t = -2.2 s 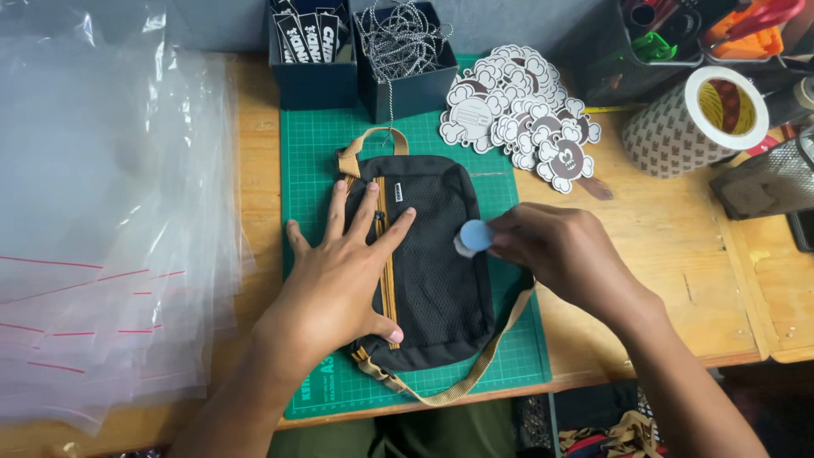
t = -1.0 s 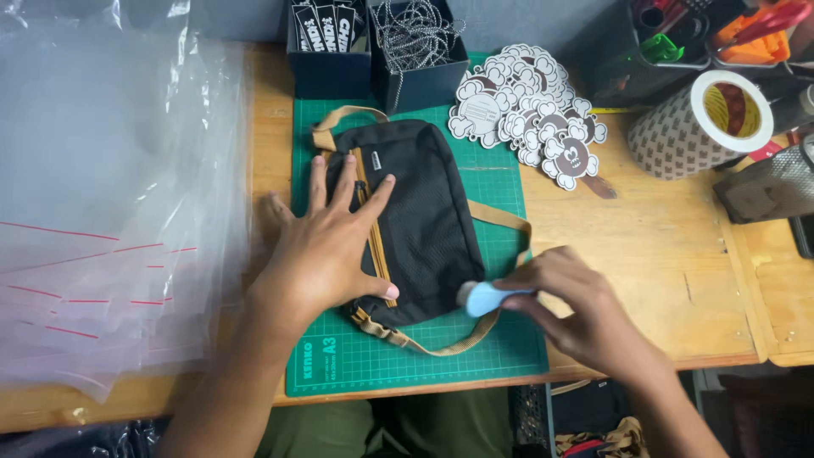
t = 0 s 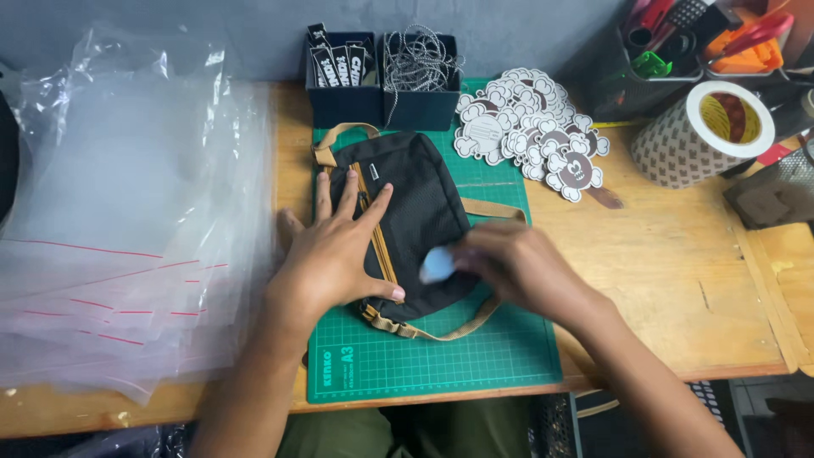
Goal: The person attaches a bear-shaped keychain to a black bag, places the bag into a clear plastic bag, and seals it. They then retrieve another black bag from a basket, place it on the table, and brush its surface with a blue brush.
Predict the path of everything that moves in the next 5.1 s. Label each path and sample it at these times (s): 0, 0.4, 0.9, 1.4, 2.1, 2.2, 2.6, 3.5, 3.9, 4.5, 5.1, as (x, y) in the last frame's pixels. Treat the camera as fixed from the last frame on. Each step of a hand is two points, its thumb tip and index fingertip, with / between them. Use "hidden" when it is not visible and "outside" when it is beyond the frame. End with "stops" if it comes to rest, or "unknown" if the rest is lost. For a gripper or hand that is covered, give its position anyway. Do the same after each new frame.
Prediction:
black bag with tan zippers and strap: (398, 226) (424, 263) (427, 264) (418, 254) (395, 248) (398, 246) (399, 248) (402, 244) (398, 243) (399, 247) (402, 250)
light blue brush: (448, 262) (481, 151) (479, 198) (448, 181) (380, 288) (380, 276) (395, 326) (378, 264) (376, 303) (374, 242) (368, 231)
left hand: (404, 300)/(388, 185) (406, 338)/(410, 209) (407, 343)/(407, 210) (372, 257)/(384, 182) (370, 318)/(322, 257) (359, 314)/(348, 274) (356, 312)/(354, 275) (344, 305)/(351, 260) (342, 310)/(344, 256) (351, 311)/(356, 265) (353, 323)/(366, 308)
right hand: (455, 262)/(458, 264) (495, 155)/(487, 157) (487, 202)/(489, 201) (464, 190)/(455, 177) (392, 284)/(388, 287) (395, 282)/(383, 276) (402, 323)/(397, 322) (392, 260)/(376, 258) (388, 295)/(377, 293) (385, 238)/(378, 239) (376, 227)/(371, 225)

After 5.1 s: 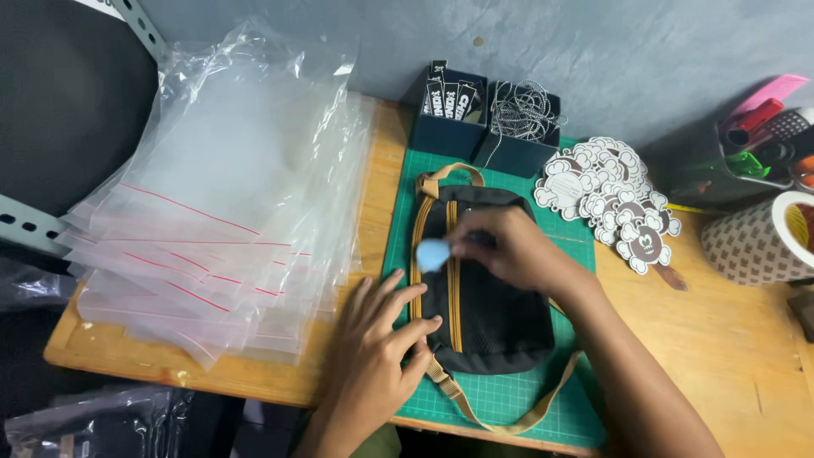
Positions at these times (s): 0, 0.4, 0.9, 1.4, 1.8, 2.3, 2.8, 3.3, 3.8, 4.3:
black bag with tan zippers and strap: (482, 279) (485, 277) (484, 279) (486, 277) (483, 281) (479, 283) (487, 295) (485, 289) (478, 268) (478, 269)
light blue brush: (443, 252) (451, 207) (445, 234) (474, 179) (454, 245) (473, 200) (482, 268) (473, 326) (459, 280) (467, 282)
left hand: (420, 337)/(435, 326) (423, 340)/(440, 339) (424, 343)/(437, 343) (425, 343)/(438, 347) (429, 346)/(455, 315) (465, 360)/(468, 326) (426, 292)/(431, 268) (425, 282)/(417, 295) (438, 275)/(430, 286) (450, 284)/(446, 293)
right hand: (452, 250)/(447, 247) (463, 207)/(458, 205) (451, 227)/(446, 231) (493, 179)/(483, 181) (453, 252)/(455, 243) (473, 216)/(475, 198) (483, 305)/(477, 246) (494, 357)/(478, 315) (466, 304)/(477, 312) (482, 306)/(468, 322)

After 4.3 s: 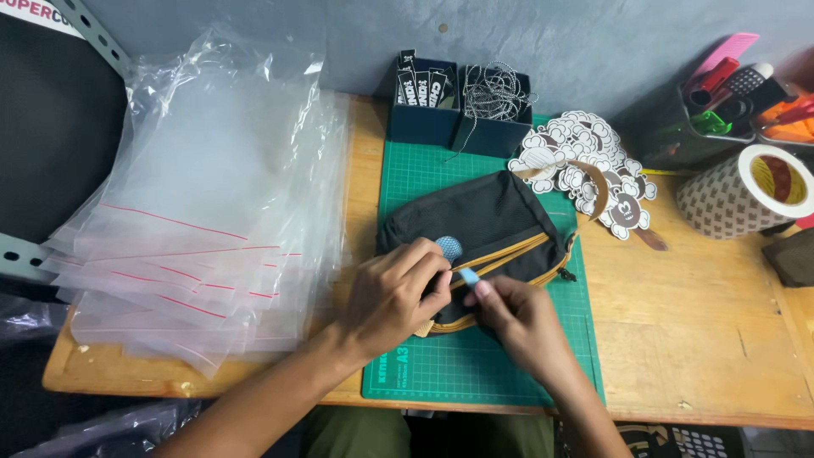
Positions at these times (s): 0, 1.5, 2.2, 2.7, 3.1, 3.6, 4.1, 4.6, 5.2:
black bag with tan zippers and strap: (471, 251) (477, 254) (476, 270) (479, 264) (476, 273) (461, 256) (453, 272) stops
light blue brush: (462, 266) (464, 247) (441, 264) (448, 287) (469, 320) (552, 261) (514, 296) (547, 250) (503, 212)
left hand: (445, 268)/(442, 277) (421, 256)/(439, 244) (386, 252)/(419, 216) (382, 243)/(417, 229) (375, 255)/(417, 246) (367, 254)/(409, 247) (421, 272)/(454, 246) (442, 288)/(468, 256) (443, 288)/(469, 256)
right hand: (478, 288)/(466, 305) (498, 265)/(485, 275) (477, 278)/(474, 290) (482, 305)/(470, 322) (502, 330)/(499, 358) (592, 287)/(577, 307) (553, 324)/(542, 343) (579, 287)/(565, 296) (532, 239)/(534, 253)

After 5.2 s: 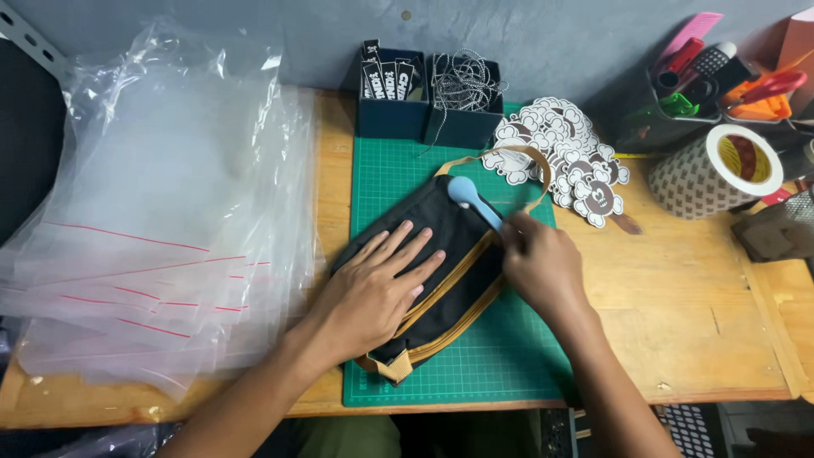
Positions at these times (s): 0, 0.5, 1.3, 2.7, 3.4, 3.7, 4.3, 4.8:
black bag with tan zippers and strap: (425, 271) (422, 271) (427, 271) (433, 267) (427, 264) (436, 263) (440, 256) (445, 245)
light blue brush: (478, 205) (472, 195) (491, 203) (412, 330) (521, 246) (493, 324) (497, 252) (527, 206)
left hand: (420, 288)/(445, 253) (419, 290)/(444, 266) (412, 286)/(446, 263) (417, 282)/(434, 255) (469, 350)/(451, 280) (469, 372)/(457, 269) (454, 356)/(457, 261) (462, 310)/(458, 291)
right hand: (508, 231)/(511, 245) (499, 217)/(496, 222) (522, 220)/(517, 244) (453, 310)/(465, 321) (559, 243)/(543, 257) (526, 296)/(509, 307) (534, 234)/(527, 241) (575, 201)/(556, 201)

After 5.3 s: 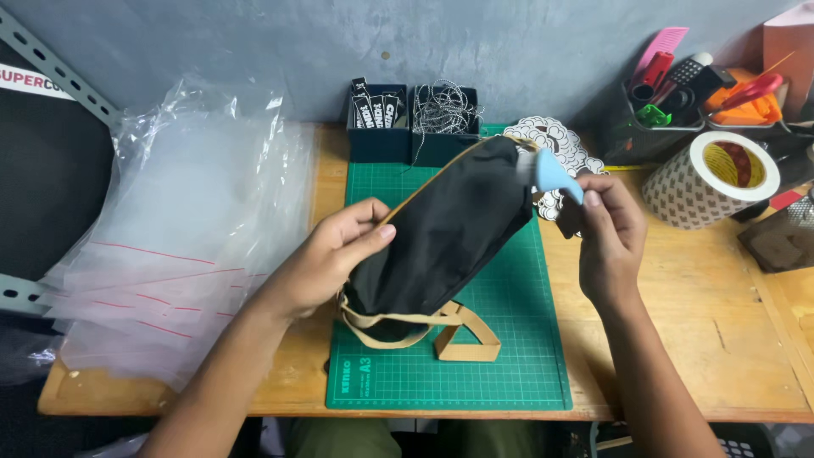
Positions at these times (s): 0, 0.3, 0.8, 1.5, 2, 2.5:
black bag with tan zippers and strap: (436, 235) (431, 252) (423, 266) stops
light blue brush: (557, 177) (439, 238) (443, 309) (445, 207) (409, 221) (481, 227)
left hand: (391, 229)/(399, 234) (376, 232)/(383, 241) (380, 254)/(366, 250) (377, 262)/(375, 224) (383, 266)/(392, 240) (381, 270)/(391, 238)
right hand: (590, 193)/(571, 187) (474, 243)/(467, 234) (468, 291)/(472, 303) (473, 212)/(476, 209) (430, 228)/(427, 226) (512, 238)/(511, 236)

